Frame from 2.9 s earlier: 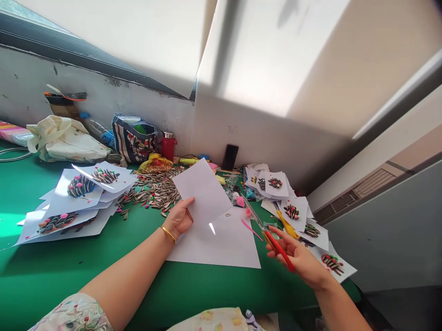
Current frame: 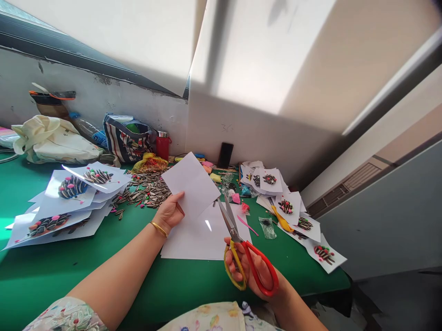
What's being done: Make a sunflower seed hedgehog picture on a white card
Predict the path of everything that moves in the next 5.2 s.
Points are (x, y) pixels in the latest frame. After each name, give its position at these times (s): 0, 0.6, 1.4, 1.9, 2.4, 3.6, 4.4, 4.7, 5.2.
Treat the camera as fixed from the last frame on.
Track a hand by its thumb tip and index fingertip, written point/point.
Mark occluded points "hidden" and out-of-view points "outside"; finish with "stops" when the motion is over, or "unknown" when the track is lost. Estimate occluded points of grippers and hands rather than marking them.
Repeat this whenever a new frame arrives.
scissors with red and yellow handles: (240, 246) (244, 240) (241, 242) (243, 238) (245, 236) (242, 221) (245, 219) (246, 216) (248, 212)
small white paper card: (191, 185) (197, 188) (202, 193) (201, 192) (208, 199) (208, 198) (213, 203) (215, 208) (218, 214)
left hand: (186, 193)/(186, 184) (191, 194)/(191, 186) (195, 197)/(195, 190) (195, 196)/(194, 189) (200, 202)/(200, 198) (199, 199)/(199, 192) (204, 203)/(206, 201) (206, 206)/(209, 204) (209, 210)/(211, 209)
right hand: (260, 256)/(230, 242) (264, 238)/(231, 237) (266, 243)/(230, 241) (260, 238)/(232, 238) (267, 235)/(233, 236) (255, 215)/(238, 227) (257, 215)/(237, 223) unknown

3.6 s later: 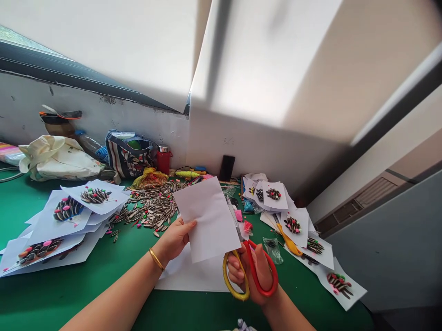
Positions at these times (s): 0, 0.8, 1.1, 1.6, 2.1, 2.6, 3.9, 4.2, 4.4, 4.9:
scissors with red and yellow handles: (244, 251) (248, 249) (249, 246) (251, 241) (272, 249) (276, 258) stops
small white paper card: (208, 219) (213, 225) (215, 231) (218, 238) (206, 221) (208, 222) (200, 220) stops
left hand: (198, 221)/(199, 212) (203, 227)/(206, 222) (206, 230)/(209, 226) (209, 234)/(212, 231) (202, 224)/(201, 220) (202, 224)/(201, 220) (195, 220)/(195, 214) stops

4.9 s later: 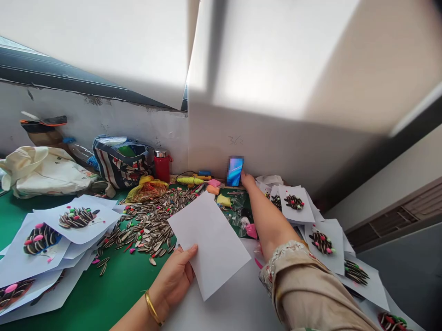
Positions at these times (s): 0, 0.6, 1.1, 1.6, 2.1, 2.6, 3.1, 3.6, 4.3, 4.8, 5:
small white paper card: (209, 244) (209, 244) (209, 243) (209, 243) (207, 236) (206, 233) (214, 250) (222, 263) (229, 282) (247, 268) (243, 271)
left hand: (201, 245)/(200, 235) (200, 245)/(200, 235) (201, 245)/(200, 234) (201, 245)/(200, 235) (200, 244)/(200, 234) (200, 244)/(200, 236) (176, 225)/(184, 220) (198, 246)/(190, 245) (195, 297)/(201, 264) (200, 305)/(203, 273) (201, 307)/(203, 275)

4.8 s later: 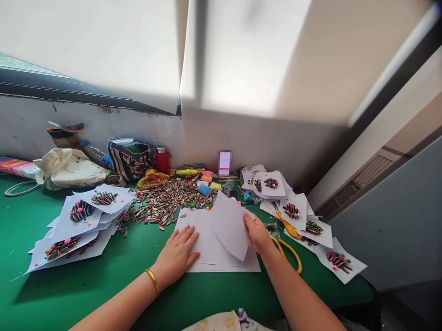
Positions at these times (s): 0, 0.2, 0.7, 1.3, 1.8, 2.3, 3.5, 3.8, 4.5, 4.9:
small white paper card: (230, 225) (228, 229) (219, 214) (204, 222) (208, 212) (210, 216) (213, 220) (213, 220) (215, 230) (210, 218)
left hand: (198, 253)/(199, 235) (198, 253)/(199, 235) (188, 203)/(210, 213) (191, 210)/(196, 207) (195, 211)/(202, 208) (201, 214)/(203, 210) (203, 216)/(206, 215) (203, 216)/(206, 215) (209, 222)/(211, 224) (207, 221)/(210, 211)
right hand: (245, 213)/(239, 214) (238, 216)/(234, 217) (233, 206)/(232, 200) (218, 221)/(211, 208) (219, 215)/(215, 210) (223, 210)/(227, 199) (225, 208)/(225, 208) (225, 208)/(225, 208) (222, 220)/(218, 221) (222, 211)/(219, 213)

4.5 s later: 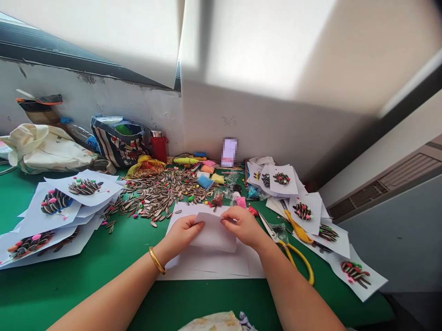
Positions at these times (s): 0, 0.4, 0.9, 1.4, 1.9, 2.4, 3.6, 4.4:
small white paper card: (214, 232) (209, 218) (211, 215) (209, 220) (208, 222) (210, 217) (206, 209) (210, 227)
left hand: (207, 223)/(210, 224) (205, 223)/(209, 210) (203, 217)/(201, 219) (199, 213)/(199, 216) (188, 205)/(189, 212) (198, 211)/(201, 212) (189, 206)/(192, 206) (201, 224)/(207, 223)
right hand: (223, 220)/(219, 222) (224, 211)/(220, 212) (226, 210)/(221, 209) (221, 212)/(218, 213) (220, 214)/(217, 214) (223, 211)/(221, 212) (221, 216)/(219, 209) (222, 220)/(215, 221)

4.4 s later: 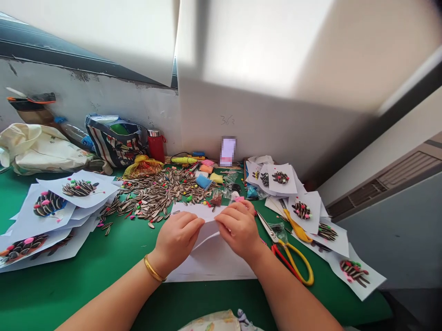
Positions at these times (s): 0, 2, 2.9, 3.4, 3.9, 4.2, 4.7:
scissors with red and yellow handles: (281, 245) (288, 255) (233, 279) (233, 277) (238, 274) stops
small white paper card: (209, 228) (188, 202) (184, 202) (191, 203) (190, 205) (190, 205) (197, 211)
left hand: (199, 225)/(206, 224) (190, 209)/(187, 208) (185, 207)/(184, 206) (191, 210)/(191, 205) (192, 212)/(193, 206) (192, 212)/(192, 206) (196, 218)/(199, 211)
right hand: (220, 221)/(214, 222) (280, 255)/(279, 233) (250, 280)/(224, 272) (252, 275)/(221, 269) (259, 267)/(227, 269) (256, 265)/(230, 269) (265, 268)/(228, 268)

